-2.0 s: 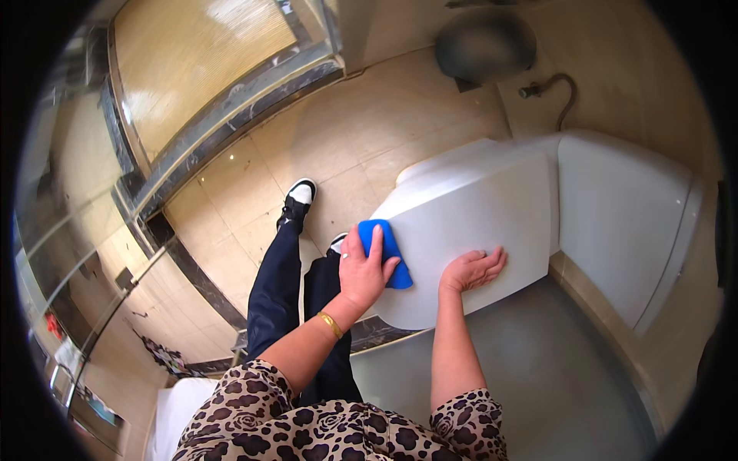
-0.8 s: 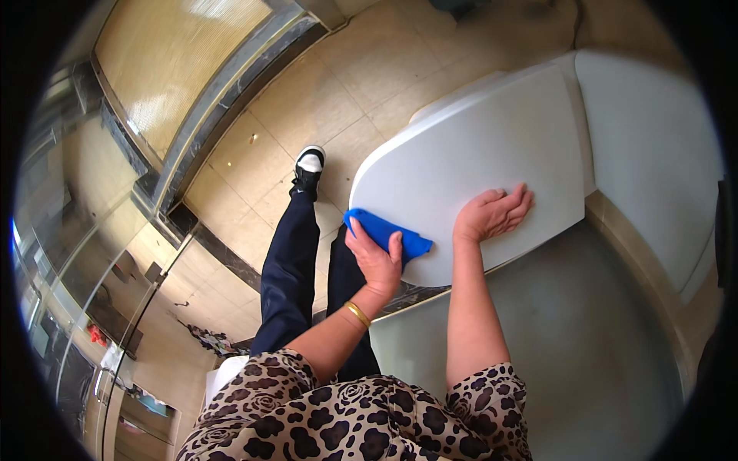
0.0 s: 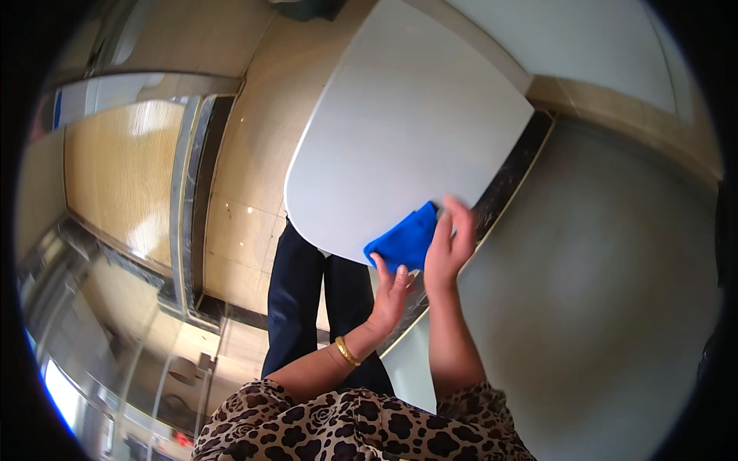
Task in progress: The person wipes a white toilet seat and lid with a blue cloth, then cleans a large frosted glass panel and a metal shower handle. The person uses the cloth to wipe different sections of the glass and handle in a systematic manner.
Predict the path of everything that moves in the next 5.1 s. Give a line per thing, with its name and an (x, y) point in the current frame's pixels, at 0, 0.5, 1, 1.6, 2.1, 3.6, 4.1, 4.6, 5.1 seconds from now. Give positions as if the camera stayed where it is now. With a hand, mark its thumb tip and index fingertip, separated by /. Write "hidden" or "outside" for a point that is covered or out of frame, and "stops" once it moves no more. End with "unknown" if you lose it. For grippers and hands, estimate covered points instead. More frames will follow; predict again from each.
blue cloth: (405, 240) (469, 162) (444, 187) (439, 153) (444, 111) (568, 370) (647, 405) hidden hidden
left hand: (402, 267)/(374, 257) (379, 169)/(389, 136) (373, 169)/(378, 134) (374, 173)/(375, 139) (369, 169)/(374, 139) (588, 375)/(587, 350) (664, 392)/(664, 363) unknown
right hand: (448, 213)/(448, 200) (430, 182)/(449, 166) (407, 197)/(440, 177) (412, 169)/(427, 148) (413, 122)/(430, 98) (586, 363)/(594, 329) (641, 420)/(644, 419) (705, 322)/(710, 315) unknown

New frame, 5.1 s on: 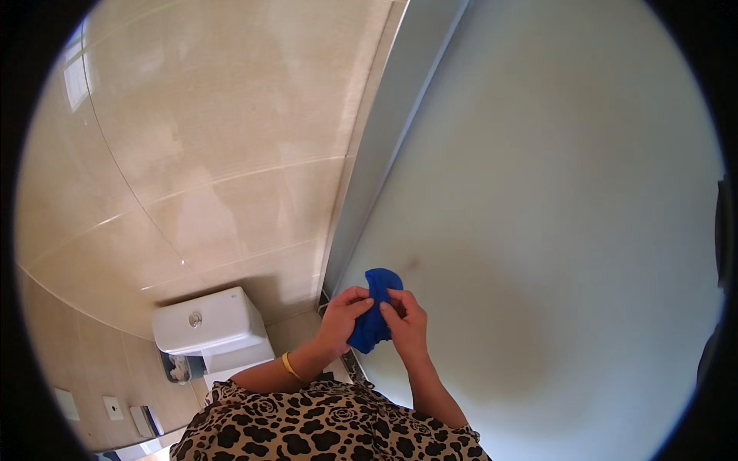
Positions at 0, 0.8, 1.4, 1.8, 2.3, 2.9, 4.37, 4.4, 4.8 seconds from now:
blue cloth: (375, 309) (417, 270) (473, 236) (471, 243) (446, 246) (432, 255) (450, 276) (459, 272) (460, 275)
left hand: (370, 295)/(372, 294) (378, 236)/(387, 237) (449, 214)/(461, 191) (460, 230)/(467, 195) (440, 250)/(453, 226) (424, 253)/(441, 238) (442, 274)/(456, 254) (445, 271)/(460, 249) (449, 270)/(462, 243)
right hand: (382, 303)/(387, 293) (455, 312)/(455, 288) (526, 302)/(536, 282) (466, 291)/(488, 271) (455, 285)/(460, 279) (434, 294)/(437, 284) (464, 331)/(469, 328) (471, 334)/(476, 329) (462, 297)/(481, 288)

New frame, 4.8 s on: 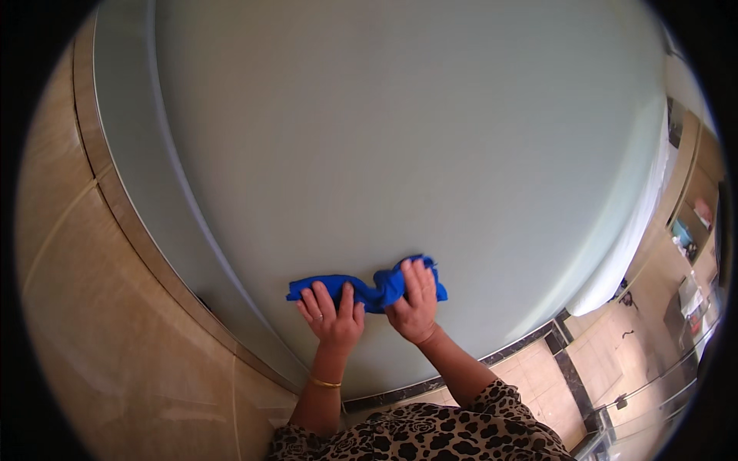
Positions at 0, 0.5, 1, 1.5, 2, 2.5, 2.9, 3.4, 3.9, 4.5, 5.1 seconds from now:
blue cloth: (369, 292) (422, 324) (406, 316) (442, 311) (434, 264) (389, 253) (489, 249) (465, 271) (377, 314) (430, 310) (392, 252)
left hand: (359, 299)/(341, 280) (417, 341)/(407, 292) (402, 321)/(397, 301) (400, 306)/(392, 275) (329, 260)/(315, 236) (336, 274)/(324, 249) (330, 283)/(322, 262) (336, 300)/(330, 282) (329, 301)/(328, 286) (318, 314)/(310, 297) (324, 315)/(322, 302)
right hand: (389, 294)/(389, 277) (411, 361)/(418, 287) (425, 331)/(426, 322) (457, 313)/(456, 290) (402, 304)/(411, 274) (369, 291)/(362, 266) (479, 269)/(487, 240) (442, 293)/(451, 271) (367, 338)/(351, 325) (407, 331)/(408, 318) (381, 284)/(362, 264)

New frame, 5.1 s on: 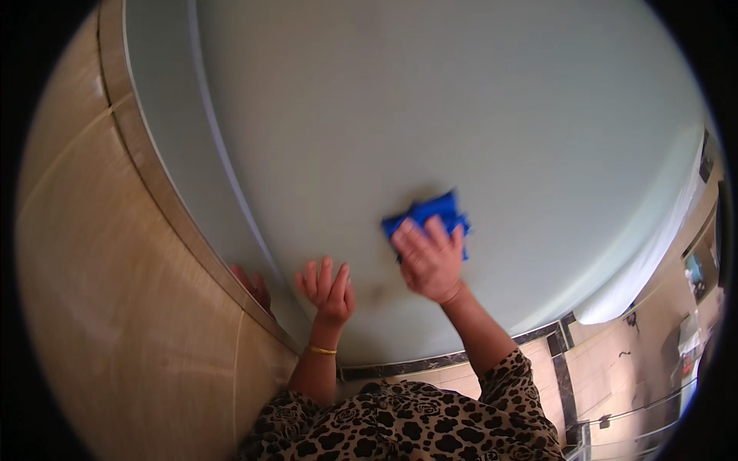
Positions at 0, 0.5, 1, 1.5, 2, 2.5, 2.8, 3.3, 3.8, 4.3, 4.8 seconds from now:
blue cloth: (427, 224) (395, 163) (379, 285) (440, 179) (378, 285) (501, 227) (510, 200) (404, 280) (491, 293) (529, 238) (456, 236)
left hand: (344, 280)/(344, 265) (330, 281)/(338, 274) (337, 274)/(333, 256) (356, 281)/(357, 270) (343, 281)/(340, 265) (358, 272)/(350, 252) (354, 275)/(347, 256) (349, 273)/(344, 254) (360, 278)/(347, 258) (359, 277)/(345, 257) (369, 280)/(359, 262)
right hand: (409, 256)/(394, 231) (380, 202)/(354, 180) (365, 313)/(347, 305) (413, 205)/(405, 179) (360, 310)/(341, 301) (476, 242)/(490, 226) (482, 225)/(488, 205) (389, 299)/(376, 291) (479, 296)/(498, 285) (508, 248)/(528, 231) (439, 264)/(429, 252)

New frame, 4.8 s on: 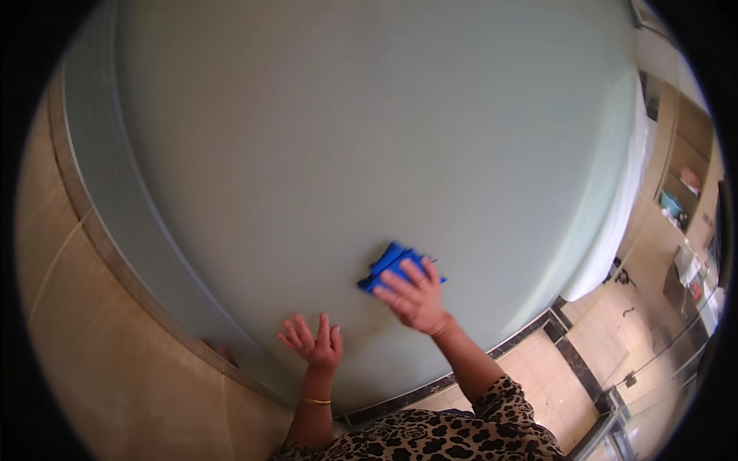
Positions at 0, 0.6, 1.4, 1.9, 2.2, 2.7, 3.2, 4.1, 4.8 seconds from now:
blue cloth: (399, 267) (356, 292) (345, 334) (413, 233) (304, 225) (312, 297) (483, 236) (517, 216) (495, 213)
left hand: (334, 327)/(320, 313) (309, 332)/(310, 322) (296, 334)/(297, 322) (321, 334)/(320, 321) (324, 334)/(327, 326) (310, 339)/(302, 330) (333, 339)/(326, 327) (435, 289)/(433, 273) (448, 259)/(445, 241)
right hand: (391, 297)/(376, 289) (358, 314)/(335, 312) (339, 358)/(321, 356) (395, 255)/(402, 229) (301, 257)/(274, 239) (317, 325)/(295, 322) (470, 249)/(484, 229) (504, 232)/(511, 215) (478, 240)/(486, 216)

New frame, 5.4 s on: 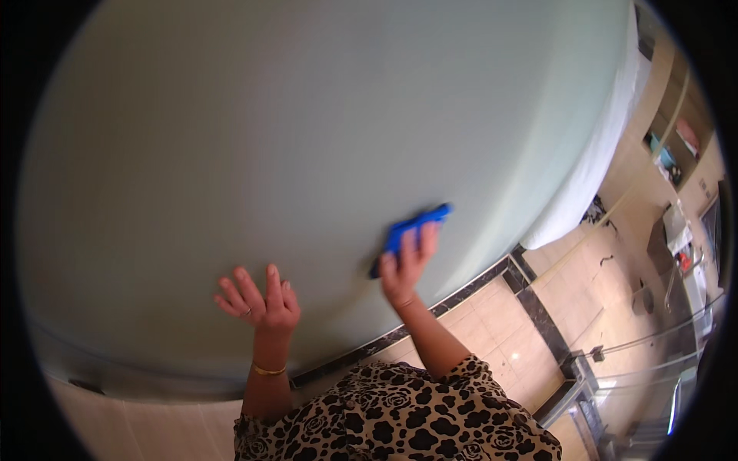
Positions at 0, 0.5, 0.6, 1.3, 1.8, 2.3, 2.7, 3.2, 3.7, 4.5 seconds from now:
blue cloth: (407, 236) (415, 246) (437, 245) (329, 291) (351, 303) (387, 275) (348, 265) (462, 199) (383, 208) (375, 212)
left hand: (279, 281)/(268, 262) (284, 303)/(282, 290) (286, 304)/(284, 289) (277, 310)/(286, 298) (277, 310)/(286, 302) (279, 308)/(285, 300) (291, 302)/(297, 292) (307, 277)/(312, 267) (324, 266)/(328, 252) (316, 273)/(321, 259)
right hand: (384, 253)/(403, 229) (402, 257)/(404, 244) (429, 249)/(446, 232) (319, 308)/(314, 296) (339, 305)/(363, 293) (376, 273)/(402, 263) (327, 279)/(343, 259) (453, 198)/(482, 181) (355, 244)/(354, 218) (354, 241)/(340, 227)

